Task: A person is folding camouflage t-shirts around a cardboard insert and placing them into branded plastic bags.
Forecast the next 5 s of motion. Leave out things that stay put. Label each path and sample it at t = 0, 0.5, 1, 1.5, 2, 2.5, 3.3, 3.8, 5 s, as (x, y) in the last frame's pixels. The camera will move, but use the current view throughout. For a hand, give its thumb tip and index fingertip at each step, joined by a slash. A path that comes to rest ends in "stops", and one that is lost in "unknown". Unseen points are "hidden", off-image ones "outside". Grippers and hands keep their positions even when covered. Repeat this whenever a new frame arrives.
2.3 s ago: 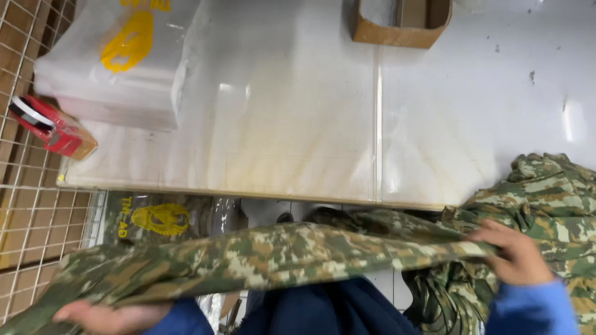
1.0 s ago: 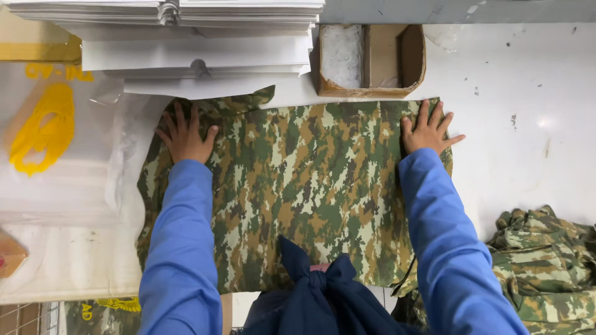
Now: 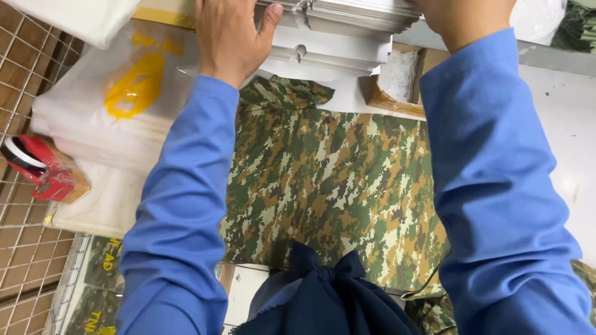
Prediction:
camouflage t-shirt: (331, 186) (331, 186) (331, 186) (331, 186) (331, 186) (351, 163) (360, 170) (363, 185) (337, 183)
white cardboard insert: hidden hidden (319, 189) (256, 196) (264, 199) (256, 198) (298, 206) (227, 175) (227, 175)

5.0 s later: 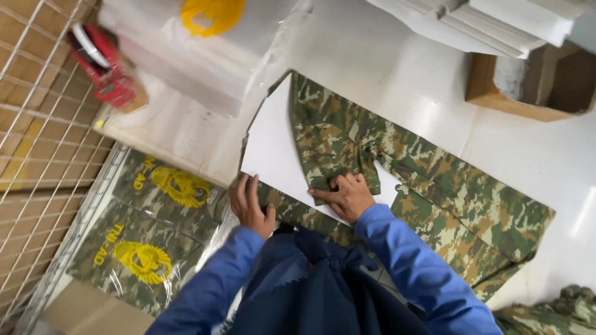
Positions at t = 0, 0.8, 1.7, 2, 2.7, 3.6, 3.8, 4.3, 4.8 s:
camouflage t-shirt: (400, 181) (381, 176) (395, 195) (401, 189) (398, 187) (383, 175) (388, 178) (378, 174) (371, 156)
left hand: (275, 203)/(261, 177) (329, 127)/(322, 127) (341, 200)/(340, 189) (348, 181)/(344, 178) (290, 128)/(283, 127) (285, 142)/(274, 141) (288, 138)/(278, 137) (291, 135)/(283, 129) (294, 138)/(288, 128)
right hand: (329, 201)/(312, 196) (350, 191)/(345, 186) (464, 317)/(456, 319) (501, 261)/(512, 260) (286, 139)/(289, 126) (513, 101)/(516, 99) (508, 90)/(508, 85) (438, 104)/(439, 90) (283, 123)/(286, 119)

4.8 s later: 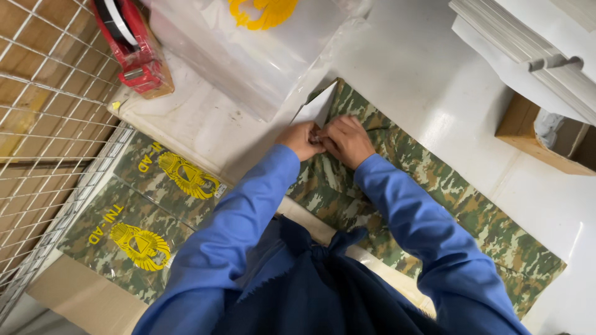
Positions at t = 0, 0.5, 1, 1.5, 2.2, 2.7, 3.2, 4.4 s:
camouflage t-shirt: (410, 191) (389, 193) (411, 197) (416, 197) (384, 191) (391, 187) (464, 224) (464, 240)
white cardboard insert: (317, 107) (317, 107) (317, 107) (383, 118) (387, 116) (392, 110) hidden hidden
left hand: (326, 154)/(319, 141) (328, 152)/(319, 136) (392, 235)/(417, 187) (403, 264)/(404, 246) (372, 138)/(365, 134) (368, 132)/(352, 117) (443, 320)/(449, 331) (317, 22)/(310, 27)
right hand: (321, 140)/(324, 136) (318, 140)/(320, 141) (517, 267)/(543, 291) (478, 197)/(479, 195) (456, 136)/(461, 138) (442, 133)/(460, 138) (569, 261)/(553, 260) (399, 189)/(423, 165)

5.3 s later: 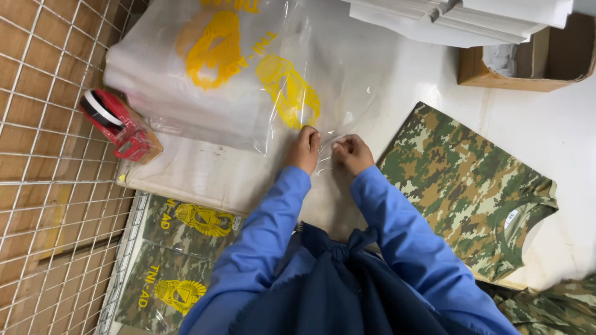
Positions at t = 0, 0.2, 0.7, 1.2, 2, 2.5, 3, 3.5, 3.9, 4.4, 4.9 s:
camouflage t-shirt: (466, 186) (466, 186) (466, 186) (445, 182) (451, 202) (491, 205) (482, 183) (430, 198) (430, 198) (396, 186) (380, 176)
clear plastic bag with yellow logo: (293, 88) (295, 87) (292, 86) (358, 81) (373, 94) (360, 91) (350, 97) (384, 85) (366, 143) (369, 173) (370, 176)
left hand: (320, 136)/(319, 139) (333, 149)/(324, 144) (295, 120)/(298, 123) (359, 152)/(368, 143) (351, 176)/(350, 156) (349, 173)/(336, 177) (363, 186)/(356, 192) (341, 142)/(336, 145) (323, 238)/(318, 243) (328, 280)/(326, 287) (336, 272)/(324, 256)
right hand: (333, 145)/(340, 145) (328, 147)/(333, 148) (342, 145)/(343, 152) (455, 136)/(469, 123) (469, 139)/(468, 141) (381, 212)/(379, 185) (379, 189)/(378, 161) (437, 145)/(448, 147) (435, 233)/(445, 236) (444, 270)/(455, 277) (457, 260)/(449, 231)

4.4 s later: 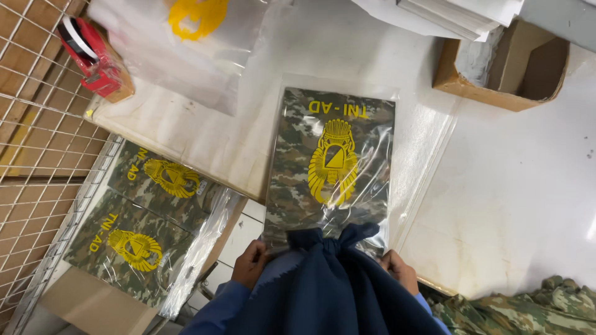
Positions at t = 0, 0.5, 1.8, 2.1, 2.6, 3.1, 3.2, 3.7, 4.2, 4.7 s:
camouflage t-shirt: (332, 163) (329, 158) (119, 246) stops
clear plastic bag with yellow logo: (332, 163) (333, 167) (126, 247) stops
camouflage t-shirt: hidden hidden hidden outside outside outside outside (436, 296) (400, 211) (365, 186)
left hand: (269, 257)/(266, 263) (280, 251)/(272, 234) (182, 263)/(161, 246) (188, 231)/(186, 217) (305, 240)/(311, 216) outside outside (180, 164)/(171, 149) (195, 170)/(198, 168) (260, 198)/(256, 164)
right hand: (382, 268)/(390, 276) (398, 262)/(396, 234) (189, 249)/(181, 236) (331, 287)/(323, 269) outside outside outside outside outside (408, 256)/(431, 241)

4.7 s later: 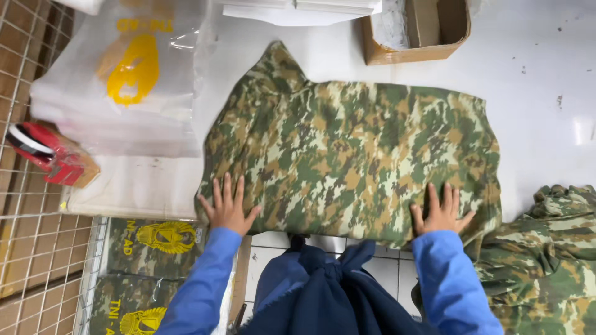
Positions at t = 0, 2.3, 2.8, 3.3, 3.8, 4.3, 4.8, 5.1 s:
white cardboard insert: hidden hidden hidden (370, 127) (355, 167) (364, 169) (316, 141) (312, 145)
white cardboard insert: hidden hidden hidden (366, 124) (355, 167) (415, 14) outside hidden
left hand: (259, 210)/(243, 179) (249, 186)/(231, 165) (252, 184)/(233, 164) (277, 175)/(282, 151) (318, 184)/(300, 174) (319, 176)/(304, 167) (300, 180)/(293, 177) (299, 191)/(286, 189)

